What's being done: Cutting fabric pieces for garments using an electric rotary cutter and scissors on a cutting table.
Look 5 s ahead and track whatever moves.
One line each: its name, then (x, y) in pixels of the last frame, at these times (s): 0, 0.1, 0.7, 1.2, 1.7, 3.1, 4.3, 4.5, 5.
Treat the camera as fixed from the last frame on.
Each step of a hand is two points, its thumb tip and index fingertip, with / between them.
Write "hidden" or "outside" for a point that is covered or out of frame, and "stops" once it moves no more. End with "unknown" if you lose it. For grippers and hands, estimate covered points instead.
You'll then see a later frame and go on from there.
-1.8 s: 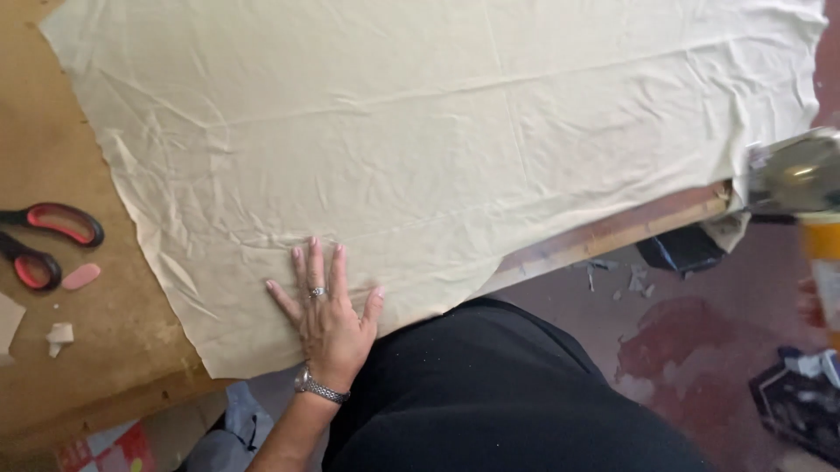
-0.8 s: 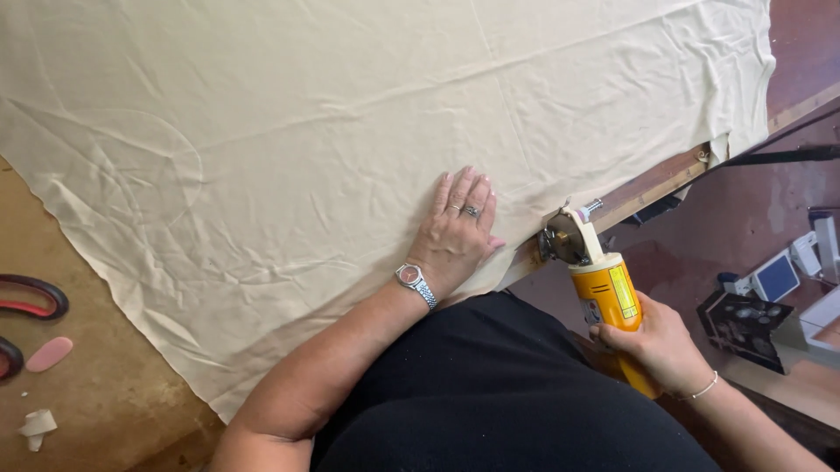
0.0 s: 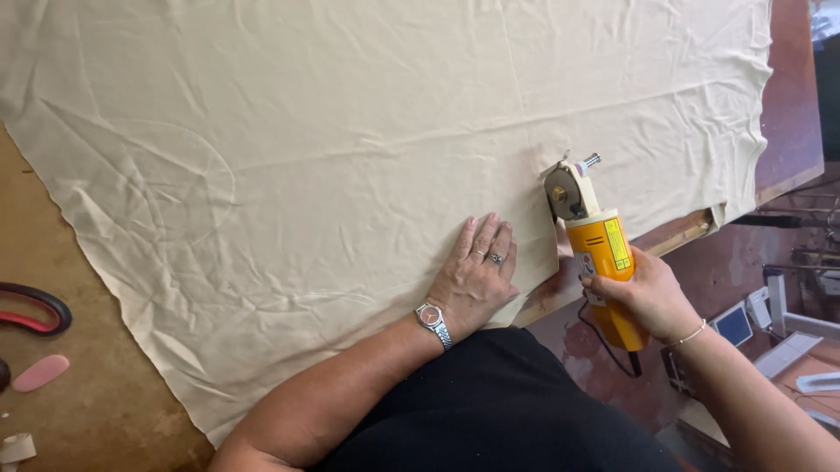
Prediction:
yellow electric rotary cutter: (598, 252) (596, 234) (572, 123) outside (729, 67) (683, 176) (668, 186) (668, 185) (661, 188)
large beige fabric panel: (354, 164) (354, 164) (354, 164) (354, 164) (354, 164) (361, 178) (375, 192) (379, 195) (384, 194)
left hand: (519, 290)/(514, 237) (518, 290)/(514, 240) (516, 289)/(512, 241) (519, 294)/(512, 236) (522, 294)/(516, 241) (550, 267)/(558, 269) (576, 274)/(567, 273) (578, 279)/(575, 276) (573, 274)/(577, 275)
right hand: (585, 277)/(597, 268) (581, 261)/(593, 253) (543, 156)/(561, 149) (535, 11)/(543, 12) (758, 91)/(663, 73) (713, 199)/(680, 188) (698, 211)/(667, 197) (695, 209)/(673, 193) (685, 213)/(683, 191)

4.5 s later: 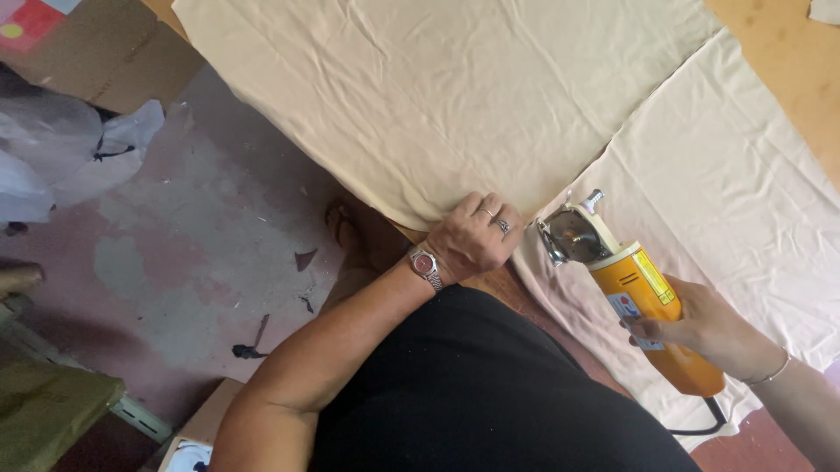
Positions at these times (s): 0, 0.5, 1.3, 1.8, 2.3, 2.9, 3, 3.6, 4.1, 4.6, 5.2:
yellow electric rotary cutter: (637, 291) (628, 292) (611, 277) (592, 254) (548, 206) (486, 138) (479, 130) (449, 107) (436, 139) (439, 104) (396, 18)
large beige fabric panel: (459, 72) (462, 78) (469, 87) (475, 83) (474, 65) (495, 9) stops
left hand: (506, 211)/(504, 225) (505, 214)/(504, 232) (494, 222)/(498, 232) (488, 232)/(489, 244) (477, 234)/(485, 239) (428, 209)/(405, 165) (383, 139)/(368, 103) (335, 100)/(316, 61) (330, 93)/(296, 20) (320, 73)/(294, 16) (312, 58)/(289, 7)
right hand: (634, 327)/(630, 310) (622, 327)/(639, 320) (606, 312)/(621, 298) (585, 290)/(594, 267) (547, 246)/(561, 231) (483, 179)/(500, 167) (473, 169)/(491, 157) (443, 145)/(466, 138) (417, 169)/(442, 173) (413, 142)/(449, 140) (384, 57)/(408, 51)

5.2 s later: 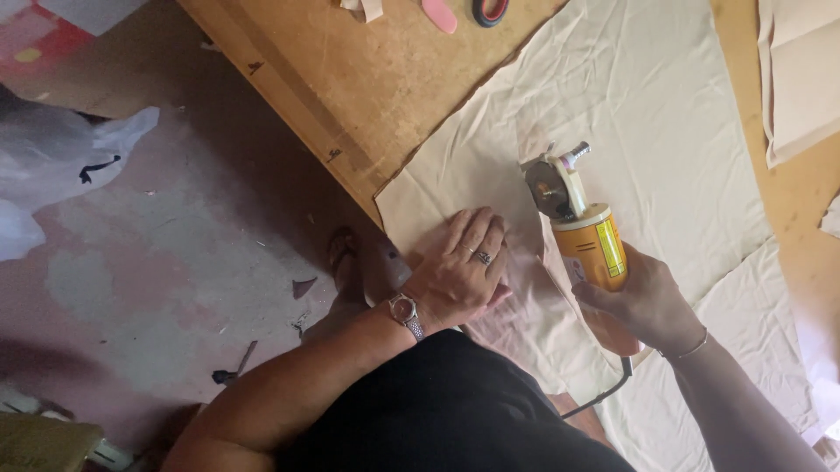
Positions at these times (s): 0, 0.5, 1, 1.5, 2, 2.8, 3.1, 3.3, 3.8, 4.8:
yellow electric rotary cutter: (589, 249) (565, 187) (570, 255) (504, 260) (482, 230) (520, 160) (550, 121) (574, 87) (588, 58) (631, 27)
long wide beige fabric offcut: (512, 315) (512, 315) (512, 315) (419, 209) (432, 149) stops
left hand: (519, 281)/(506, 233) (509, 282)/(504, 239) (494, 301)/(488, 246) (463, 97)/(467, 102) (466, 71)/(485, 80) (461, 63)/(483, 77) (462, 81)/(477, 89) (460, 105)/(474, 101) (463, 123)/(472, 108) (467, 76)/(485, 72)
right hand: (578, 286)/(595, 279) (555, 227)/(564, 215) (557, 288)/(564, 273) (475, 277)/(481, 286) (447, 231)/(455, 253) (486, 154)/(494, 179) (518, 119)/(514, 147) (538, 87)/(537, 115) (552, 51)/(548, 85) (605, 15)/(595, 50)

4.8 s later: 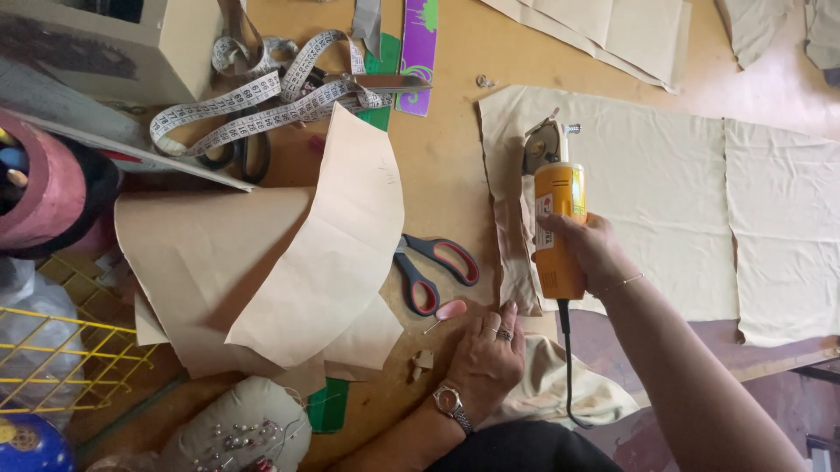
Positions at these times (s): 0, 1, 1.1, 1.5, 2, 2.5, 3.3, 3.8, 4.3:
yellow electric rotary cutter: (559, 203) (700, 213) (747, 261) (832, 402) (808, 442) (820, 452) outside (812, 184) (789, 163)
large beige fabric panel: (623, 210) (623, 210) (623, 210) (623, 210) (623, 210) (629, 210) (583, 235) (567, 237) (567, 237)
long wide beige fabric offcut: (545, 383) (552, 370) (552, 373) (554, 360) (453, 325) (477, 262) stops
left hand: (512, 328)/(515, 312) (523, 331)/(522, 328) (529, 327)/(528, 328) (536, 296)/(539, 294) (524, 221)/(526, 194) (616, 327)/(618, 320) (584, 332)/(592, 322) (703, 221)/(707, 187) (735, 219)/(719, 172)
right hand: (542, 219)/(548, 224) (719, 207)/(659, 186) (762, 275)/(693, 233) outside/(786, 378) outside/(779, 429) outside/(790, 447) outside (822, 210)/(809, 195) (804, 188)/(786, 167)

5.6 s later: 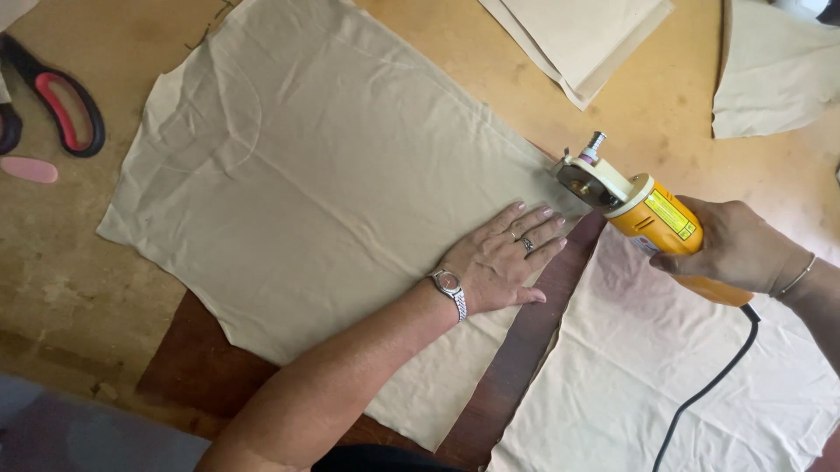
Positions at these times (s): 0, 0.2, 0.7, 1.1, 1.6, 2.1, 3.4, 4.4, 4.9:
yellow electric rotary cutter: (655, 220) (644, 210) (608, 179) (574, 150) (519, 99) (502, 62) (568, 283) (513, 247) (470, 194)
large beige fabric panel: (335, 210) (335, 210) (335, 210) (335, 210) (335, 210) (328, 238) (335, 295) stops
left hand: (543, 296)/(563, 240) (542, 297)/(562, 240) (544, 297)/(561, 240) (543, 298)/(562, 240) (544, 300)/(564, 238) (504, 382)/(532, 316) (430, 316)/(394, 228) stops
right hand: (654, 261)/(651, 227) (643, 251)/(640, 216) (608, 222)/(607, 181) (573, 193)/(581, 165) (521, 145)/(529, 115) (496, 110)/(506, 94) (566, 326)/(574, 298) (503, 287)/(519, 272) (462, 235)/(472, 215)

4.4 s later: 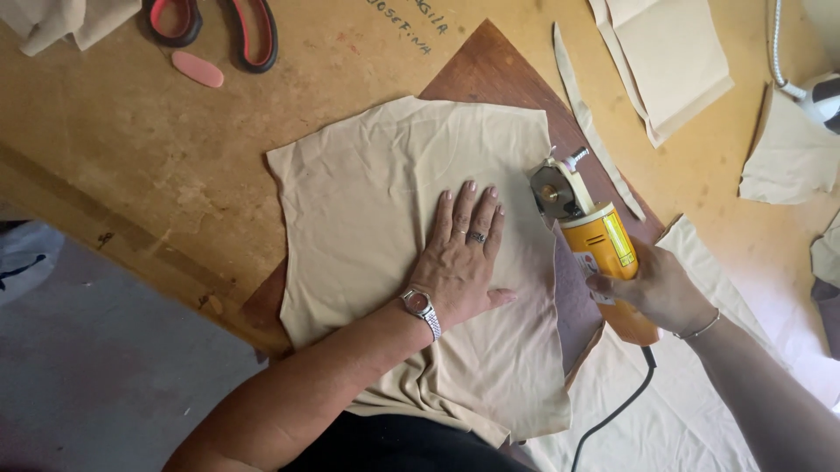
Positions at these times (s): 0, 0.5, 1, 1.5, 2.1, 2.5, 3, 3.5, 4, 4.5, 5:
yellow electric rotary cutter: (602, 249) (586, 195) (679, 237) (715, 423) (600, 442) (589, 408) (580, 410) (579, 400) (578, 380) (575, 378) (574, 368)
large beige fabric panel: (420, 262) (420, 262) (435, 266) (377, 206) (329, 198) (310, 198) stops
short tapered beige fabric scrap: hidden (543, 187) (587, 163) (583, 177) stops
left hand: (517, 294)/(503, 207) (517, 296)/(504, 209) (440, 292)/(396, 216) (444, 192)/(473, 134) (408, 377)/(430, 280) (510, 332)/(532, 274) (521, 280)/(510, 284) (484, 295)/(500, 277) (463, 292)/(474, 252) stops
right hand: (590, 281)/(600, 272) (574, 229)/(577, 214) (665, 257)/(654, 247) (704, 437)/(681, 422) outside/(592, 458) (575, 439)/(583, 430) (566, 443)/(579, 441) (564, 435)/(575, 429) (561, 407)/(578, 400) (554, 403)/(573, 401) (556, 387)/(570, 386)

